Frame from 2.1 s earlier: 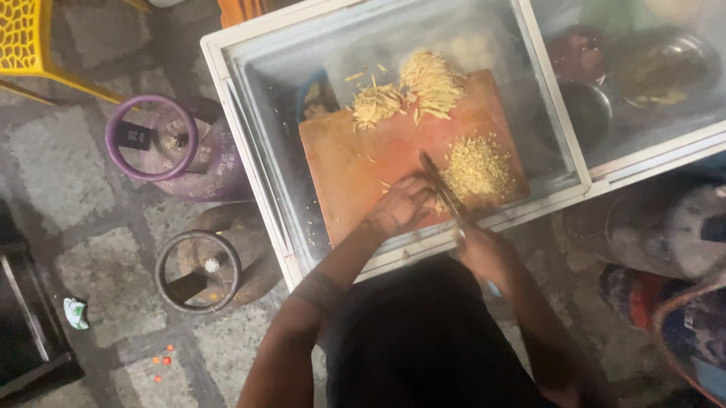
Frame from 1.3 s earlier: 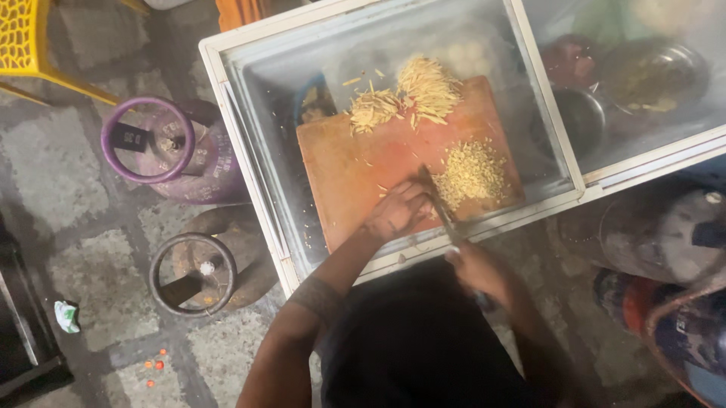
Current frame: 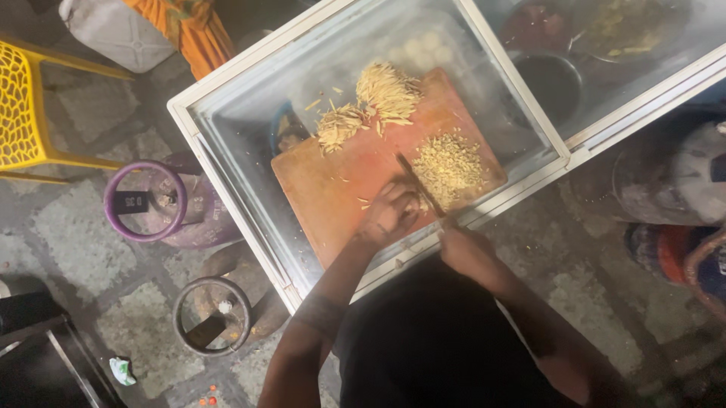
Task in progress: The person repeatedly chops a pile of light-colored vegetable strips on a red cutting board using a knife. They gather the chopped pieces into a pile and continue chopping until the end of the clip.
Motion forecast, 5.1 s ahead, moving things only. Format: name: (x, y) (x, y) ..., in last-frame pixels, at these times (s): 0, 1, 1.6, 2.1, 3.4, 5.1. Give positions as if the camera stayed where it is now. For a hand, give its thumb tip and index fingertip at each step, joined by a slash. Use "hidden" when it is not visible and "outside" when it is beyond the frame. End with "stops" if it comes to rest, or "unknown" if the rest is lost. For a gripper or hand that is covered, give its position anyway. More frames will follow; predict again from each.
kitchen knife: (429, 198) (431, 199) (446, 214) (419, 188) (421, 195) hidden
left hand: (414, 213)/(414, 206) (414, 213)/(416, 205) (416, 212)/(417, 204) (417, 213)/(417, 203) (409, 213)/(414, 202) (372, 233)/(368, 206)

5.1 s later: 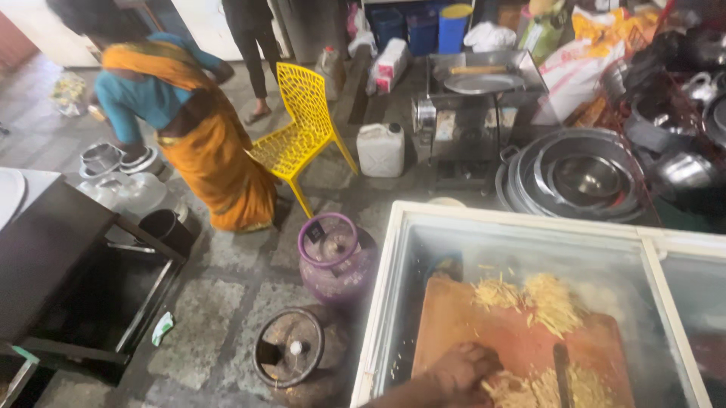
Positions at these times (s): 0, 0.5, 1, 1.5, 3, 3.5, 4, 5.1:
kitchen knife: hidden outside outside outside outside (556, 398) outside (551, 406)
bunch of pale vegetable strips: (516, 392) (516, 392) (516, 392) (516, 392) outside outside stops
left hand: (484, 396)/(497, 369) (498, 385)/(509, 381) (494, 371)/(508, 363) (508, 395)/(523, 384) outside/(556, 398) outside/(554, 407) outside/(552, 407) outside/(549, 405)

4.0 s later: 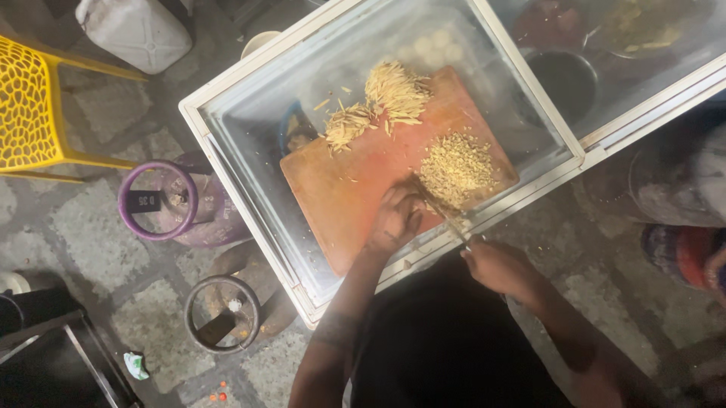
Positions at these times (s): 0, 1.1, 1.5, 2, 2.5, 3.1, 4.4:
kitchen knife: (448, 219) (426, 194) (429, 201) (442, 216) (425, 197) stops
left hand: (418, 213)/(420, 206) (419, 217)/(419, 203) (419, 215)/(420, 207) (419, 215)/(421, 206) (424, 221)/(418, 196) (402, 209)/(409, 195) (427, 220)/(419, 194)
right hand: (454, 246)/(460, 241) (443, 234)/(452, 232) (452, 241)/(458, 243) (447, 242)/(453, 233) (438, 230)/(449, 231) stops

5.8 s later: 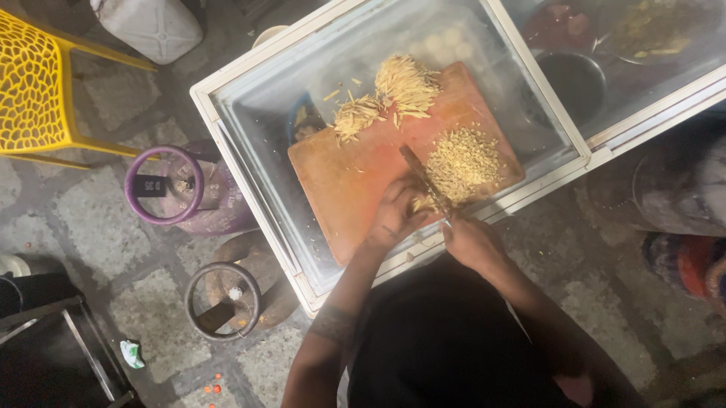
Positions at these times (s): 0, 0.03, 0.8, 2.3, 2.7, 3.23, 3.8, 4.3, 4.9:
kitchen knife: (432, 189) (432, 189) (446, 212) (438, 199) (440, 202) (427, 190) (447, 212) (427, 195) (433, 194)
right hand: (443, 226)/(451, 217) (443, 227)/(451, 219) (451, 238)/(454, 231) (454, 236)/(461, 238) (448, 236)/(450, 224) (447, 226)/(454, 224) (447, 237)/(449, 227) (444, 234)/(450, 226) (454, 231)/(459, 230)

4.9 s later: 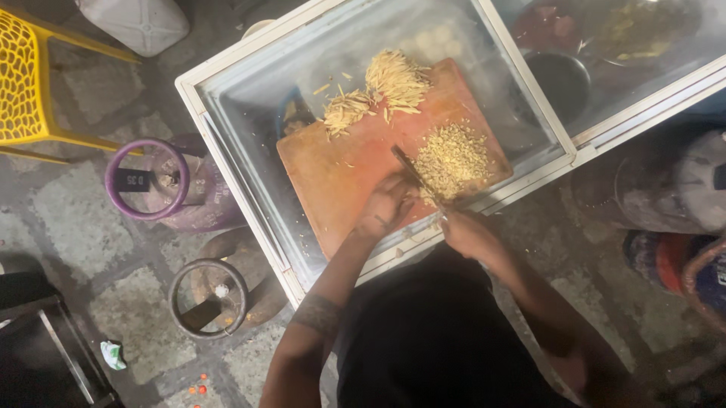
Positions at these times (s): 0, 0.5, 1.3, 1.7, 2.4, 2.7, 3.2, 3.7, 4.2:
kitchen knife: (427, 188) (439, 209) (426, 197) (422, 191) (425, 195) (423, 192) (429, 197) (430, 210) (428, 200)
right hand: (447, 226)/(452, 225) (447, 236)/(448, 221) (440, 227)/(440, 208) (436, 228)/(440, 223) (439, 234)/(443, 212) (442, 235)/(447, 224) (439, 228)/(442, 217) (450, 244)/(453, 241) (442, 239)/(447, 228)

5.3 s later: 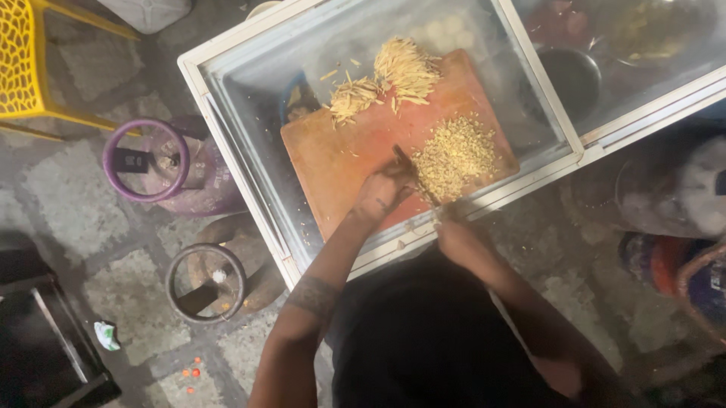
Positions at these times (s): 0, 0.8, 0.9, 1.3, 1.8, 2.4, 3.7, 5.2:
kitchen knife: (424, 189) (433, 194) (438, 199) (437, 204) (435, 204) (423, 184) (437, 206) (426, 179)
left hand: (411, 193)/(410, 183) (405, 193)/(407, 171) (405, 192)/(407, 175) (404, 190)/(408, 180) (407, 191)/(410, 185) (411, 189)/(413, 184) (407, 198)/(411, 185) (384, 178)/(383, 161)
right hand: (441, 231)/(447, 215) (446, 229)/(456, 217) (448, 232)/(456, 215) (447, 239)/(454, 223) (440, 235)/(446, 219) (439, 230)/(445, 213) (449, 239)/(457, 235) (436, 209)/(447, 210)

